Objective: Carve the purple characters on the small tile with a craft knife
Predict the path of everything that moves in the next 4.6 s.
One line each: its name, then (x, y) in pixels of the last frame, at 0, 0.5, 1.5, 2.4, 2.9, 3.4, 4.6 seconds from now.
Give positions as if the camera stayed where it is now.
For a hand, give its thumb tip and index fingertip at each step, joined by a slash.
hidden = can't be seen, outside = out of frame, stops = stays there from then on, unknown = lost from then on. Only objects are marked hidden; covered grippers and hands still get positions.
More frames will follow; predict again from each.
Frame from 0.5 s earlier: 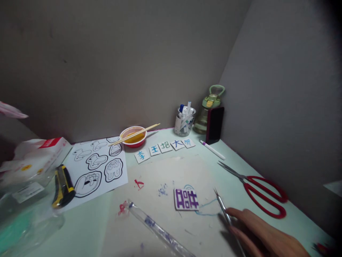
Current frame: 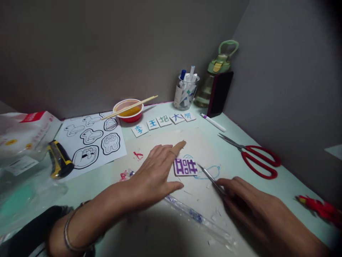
small tile with purple characters: (185, 168) (194, 169) (204, 177) (202, 180) (192, 177) (193, 181) (194, 182)
silver craft knife: (219, 188) (248, 186) (226, 168) (222, 171) (258, 188) (258, 184) (249, 205)
left hand: (181, 181)/(185, 142) (184, 177)/(188, 143) (200, 191)/(195, 150) (197, 172)/(189, 149) (188, 165)/(184, 149) (192, 194)/(191, 153) (188, 190)/(191, 157)
right hand: (225, 199)/(215, 190) (247, 187)/(238, 183) (211, 176)/(211, 177) (217, 171)/(210, 175) (238, 171)/(228, 163) (227, 175)/(220, 178) (207, 184)/(209, 190)

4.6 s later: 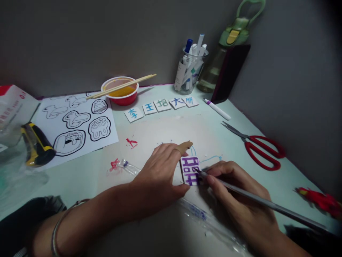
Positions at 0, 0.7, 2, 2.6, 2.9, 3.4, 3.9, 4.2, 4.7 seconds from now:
small tile with purple characters: (191, 171) (194, 177) stops
silver craft knife: (256, 199) (263, 194) (263, 196) (262, 193) stops
long clear plastic sleeve: (183, 204) (187, 211) stops
left hand: (186, 180)/(192, 145) (191, 184)/(205, 148) (184, 183)/(195, 150) stops
right hand: (209, 175)/(210, 181) (222, 172)/(220, 177) (211, 173)/(213, 181) (209, 171)/(212, 179) stops

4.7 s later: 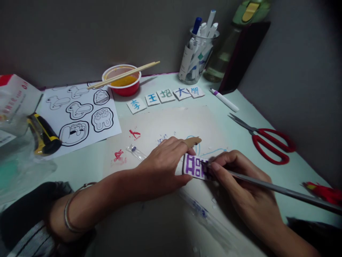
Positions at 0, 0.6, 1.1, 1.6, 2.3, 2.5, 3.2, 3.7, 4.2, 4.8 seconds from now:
silver craft knife: (267, 186) (266, 197) (264, 199) (262, 193) (265, 188) (266, 186) (266, 186) (267, 187) (267, 188) (269, 186)
right hand: (213, 163)/(215, 171) (212, 167)/(214, 175) (213, 168)/(214, 176) (213, 166)/(215, 175) (214, 164)/(218, 175) (214, 162)/(218, 174) (214, 163)/(219, 176) stops

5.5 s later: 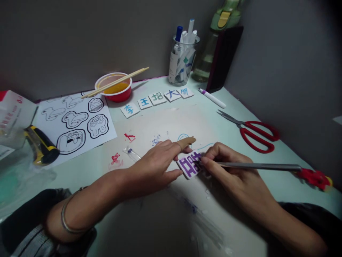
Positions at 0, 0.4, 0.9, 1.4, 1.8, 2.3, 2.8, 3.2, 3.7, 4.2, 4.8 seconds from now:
silver craft knife: (247, 166) (248, 166) (253, 176) (257, 184) (258, 187) (258, 176) (256, 182) (255, 188) (256, 194) stops
long clear plastic sleeve: (181, 196) (179, 199) (184, 198) (184, 195) (184, 195) (181, 191) (183, 189) stops
left hand: (181, 170)/(196, 139) (182, 172)/(204, 142) (189, 178)/(198, 144) (190, 178)/(197, 146) (191, 178)/(197, 145) (191, 182)/(204, 145) (189, 173)/(198, 144) (189, 172)/(195, 146) stops
right hand: (202, 157)/(208, 167) (202, 160)/(209, 170) (204, 162)/(211, 174) (205, 165)/(212, 177) (206, 166)/(212, 177) (206, 166)/(213, 176) (205, 167)/(213, 177) (204, 168)/(212, 179) (206, 171)/(213, 182) stops

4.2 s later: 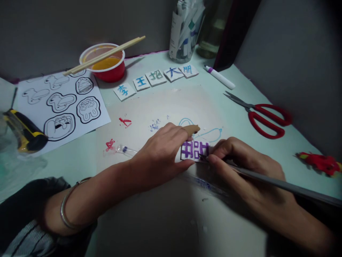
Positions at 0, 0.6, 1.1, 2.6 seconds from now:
right hand: (209, 156)/(216, 167) (208, 158)/(215, 169) (208, 157)/(215, 169) (218, 160)/(223, 171)

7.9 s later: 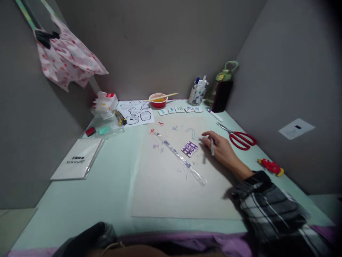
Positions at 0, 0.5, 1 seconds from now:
silver craft knife: (212, 145) (220, 143) (228, 139)
right hand: (202, 137)/(202, 137) (209, 134)/(204, 131) (207, 133)/(207, 137)

